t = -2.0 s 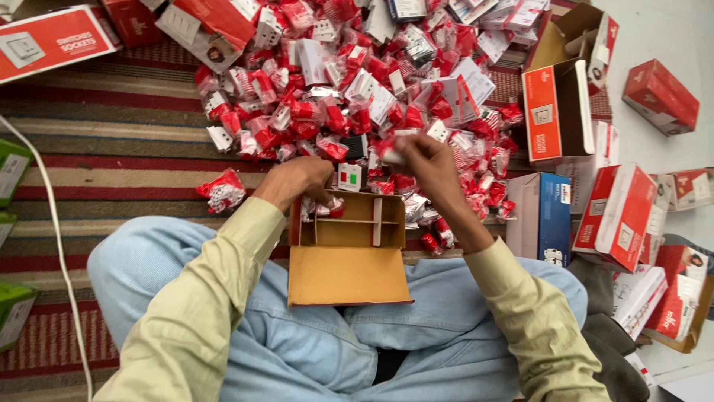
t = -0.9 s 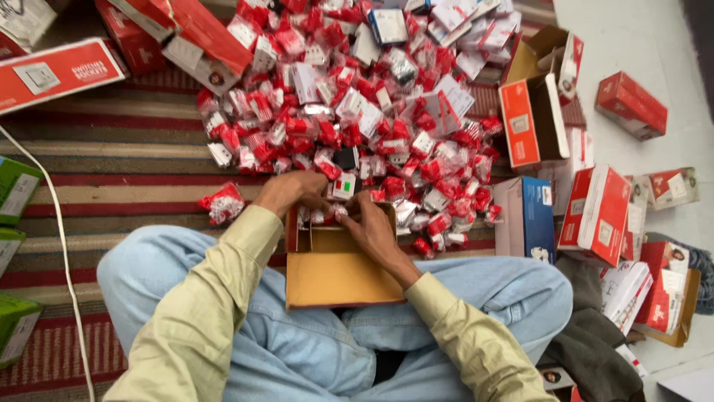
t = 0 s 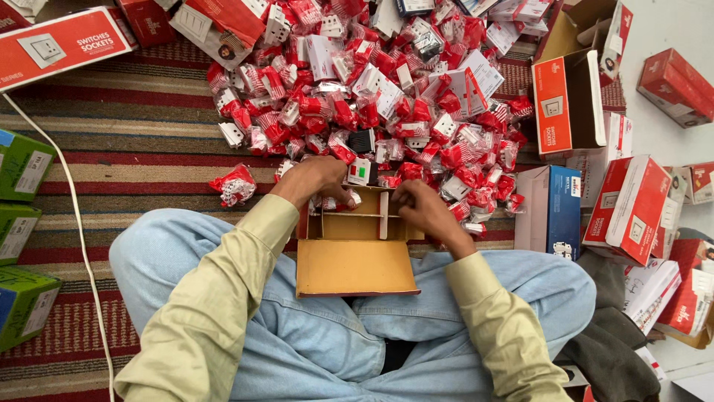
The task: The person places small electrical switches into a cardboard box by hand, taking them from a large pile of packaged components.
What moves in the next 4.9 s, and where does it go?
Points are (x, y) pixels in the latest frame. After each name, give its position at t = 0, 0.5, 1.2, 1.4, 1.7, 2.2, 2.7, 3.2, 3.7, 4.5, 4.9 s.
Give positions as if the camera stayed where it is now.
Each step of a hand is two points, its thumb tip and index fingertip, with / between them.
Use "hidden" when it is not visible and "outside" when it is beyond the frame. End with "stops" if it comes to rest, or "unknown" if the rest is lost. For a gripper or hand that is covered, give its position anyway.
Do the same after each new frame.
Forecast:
white switch in red and clear wrapper: hidden (383, 58) (402, 80) (399, 102) (395, 115) (370, 170) (372, 196) (377, 198) (367, 194) stops
white switch in red and clear wrapper: hidden hidden hidden hidden hidden hidden hidden hidden hidden (375, 33) (401, 35)
right hand: (402, 215)/(395, 201) (386, 65)/(394, 39) (399, 88)/(409, 78) (394, 107)/(407, 93) (392, 121)/(399, 107) (380, 177)/(376, 159) (386, 197)/(379, 193) (388, 197)/(385, 187) (372, 206)/(374, 205) (375, 39)/(368, 22) (389, 43)/(410, 31)

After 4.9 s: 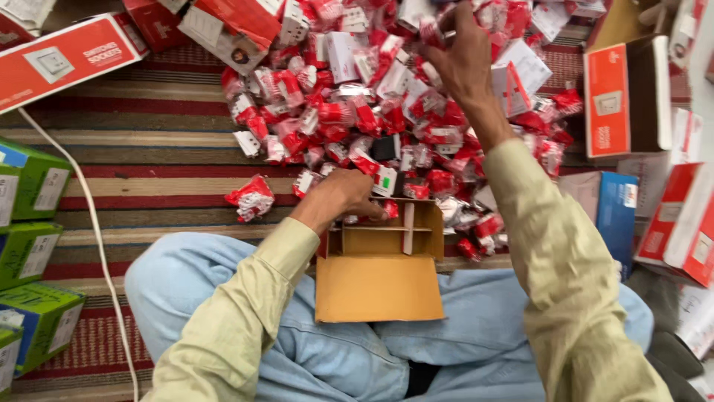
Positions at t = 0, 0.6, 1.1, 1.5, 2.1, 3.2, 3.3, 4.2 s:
white switch in red and clear wrapper: (431, 31) (435, 176) (401, 180) (405, 172) (410, 170) hidden hidden hidden
white switch in red and clear wrapper: hidden hidden hidden hidden hidden outside (373, 0) (409, 158)
left hand: (385, 220)/(353, 208) (387, 228)/(355, 207) (401, 169)/(394, 170) (402, 183)/(412, 154) (405, 171)/(408, 162) (362, 202)/(366, 209) (362, 201)/(368, 207) (405, 146)/(402, 146)
right hand: (416, 40)/(442, 26) (436, 187)/(444, 155) (409, 189)/(406, 165) (413, 183)/(413, 156) (412, 185)/(414, 156) (372, 23)/(373, 13) (373, 25)/outside (414, 153)/(415, 141)

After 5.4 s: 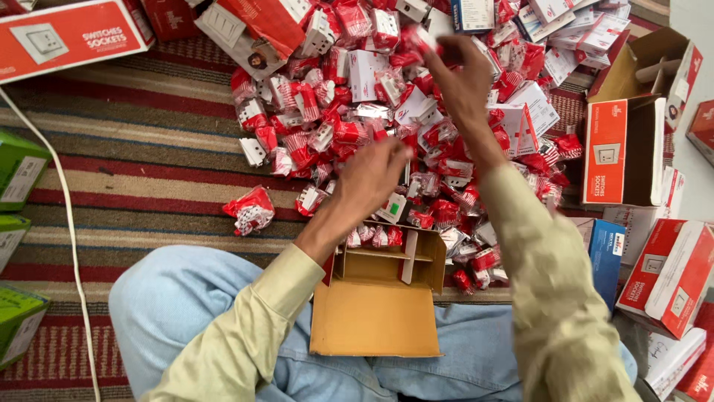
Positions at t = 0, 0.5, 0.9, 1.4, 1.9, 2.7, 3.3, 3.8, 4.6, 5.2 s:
white switch in red and clear wrapper: (421, 41) (437, 182) (440, 184) (417, 241) (406, 250) (407, 241) (401, 235) (400, 236) (407, 245) (407, 245)
left hand: (410, 154)/(409, 160) (427, 183)/(435, 164) (434, 184)/(434, 160) (388, 227)/(378, 210) (389, 227)/(375, 206) (386, 223)/(373, 214) (393, 235)/(375, 209) (393, 229)/(375, 212) (393, 231)/(369, 226) (394, 231)/(373, 227)
right hand: (424, 50)/(434, 43) (432, 198)/(441, 169) (435, 198)/(444, 170) (421, 256)/(417, 227) (410, 262)/(404, 244) (409, 241)/(412, 236) (410, 252)/(413, 238) (406, 245)/(409, 230) (399, 62)/(401, 57) (401, 35)/(404, 16)

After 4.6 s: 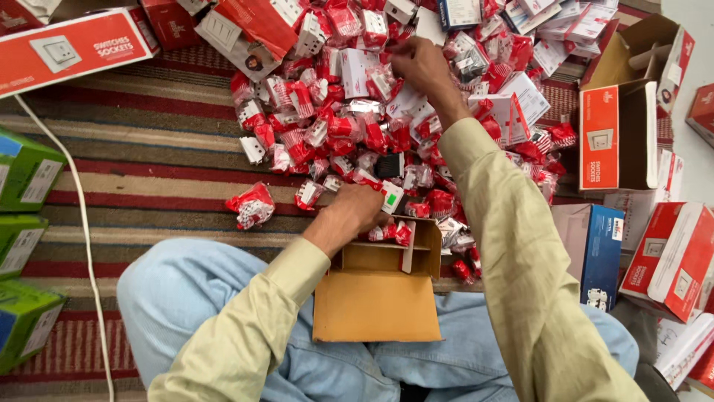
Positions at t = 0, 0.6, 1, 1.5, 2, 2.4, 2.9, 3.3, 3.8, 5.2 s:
white switch in red and clear wrapper: hidden hidden (432, 64) (427, 161) (430, 155) hidden hidden hidden hidden hidden
white switch in red and clear wrapper: hidden hidden hidden hidden hidden (371, 21) (408, 141) (411, 150) (467, 65) hidden
left hand: (391, 221)/(368, 218) (392, 222)/(371, 219) (399, 207)/(372, 213) (420, 157)/(416, 154) (405, 158)/(404, 158) (398, 143)/(395, 154) (396, 135)/(401, 121) (404, 158)/(413, 127) (393, 139)/(393, 125) (382, 180)/(396, 179)
right hand: (389, 58)/(390, 53) (390, 33)/(392, 14) (423, 68)/(434, 57) (423, 169)/(422, 151) (434, 139)/(436, 127) (360, 34)/(370, 14) (421, 149)/(416, 136) (427, 152)/(418, 136) (472, 76)/(472, 59) (408, 32)/(409, 26)

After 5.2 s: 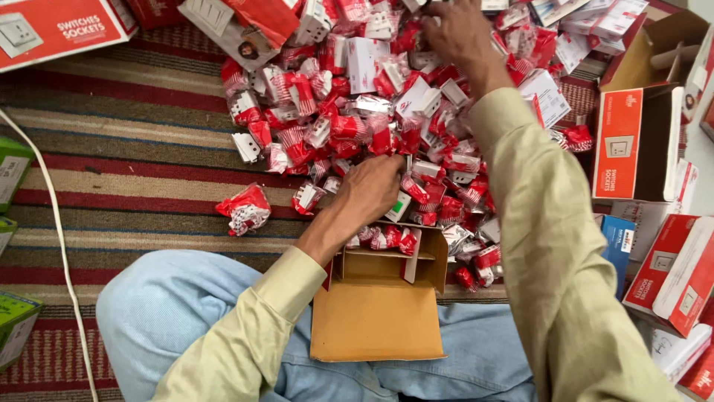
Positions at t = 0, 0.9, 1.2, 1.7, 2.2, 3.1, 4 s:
white switch in red and clear wrapper: hidden hidden hidden (404, 35) (433, 180) (453, 97) hidden
left hand: (387, 180)/(401, 179) (399, 167)/(408, 163) (394, 135)/(405, 127) (392, 146)/(404, 139) (431, 179)/(434, 153) (407, 144)/(401, 135) (418, 143)/(416, 140)
right hand: (421, 16)/(421, 9) (424, 45)/(427, 32) (450, 64)/(446, 64) (405, 52)/(405, 18) (425, 202)/(440, 146) (455, 112)/(464, 85) (490, 47)/(510, 28)

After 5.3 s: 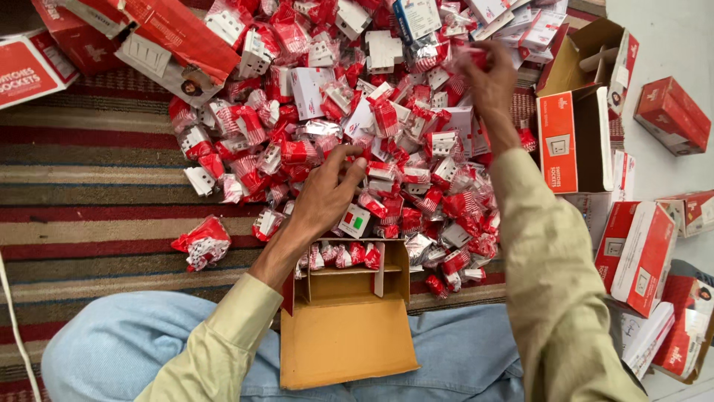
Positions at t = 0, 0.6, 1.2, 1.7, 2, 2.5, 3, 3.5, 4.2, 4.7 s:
white switch in red and clear wrapper: (469, 58) (464, 110) hidden hidden hidden hidden hidden hidden hidden hidden
white switch in red and clear wrapper: hidden hidden (406, 143) (398, 160) (384, 181) (384, 188) (404, 254) (395, 249) (394, 243) hidden
left hand: (362, 163)/(363, 153) (366, 166)/(368, 173) (366, 173)/(369, 166) (376, 172)/(376, 151) (382, 190)/(380, 179) (376, 182)/(376, 181) (358, 228)/(367, 218) (371, 243)/(375, 244) (390, 251)/(388, 229) (383, 248)/(384, 227)
right hand: (461, 57)/(471, 46) (483, 117)/(479, 97) (423, 161)/(409, 122) (416, 163)/(412, 161) (394, 187)/(393, 183) (396, 192)/(394, 187) (406, 271)/(405, 244) (406, 264)/(398, 250) (393, 260)/(400, 240) (462, 89)/(462, 72)

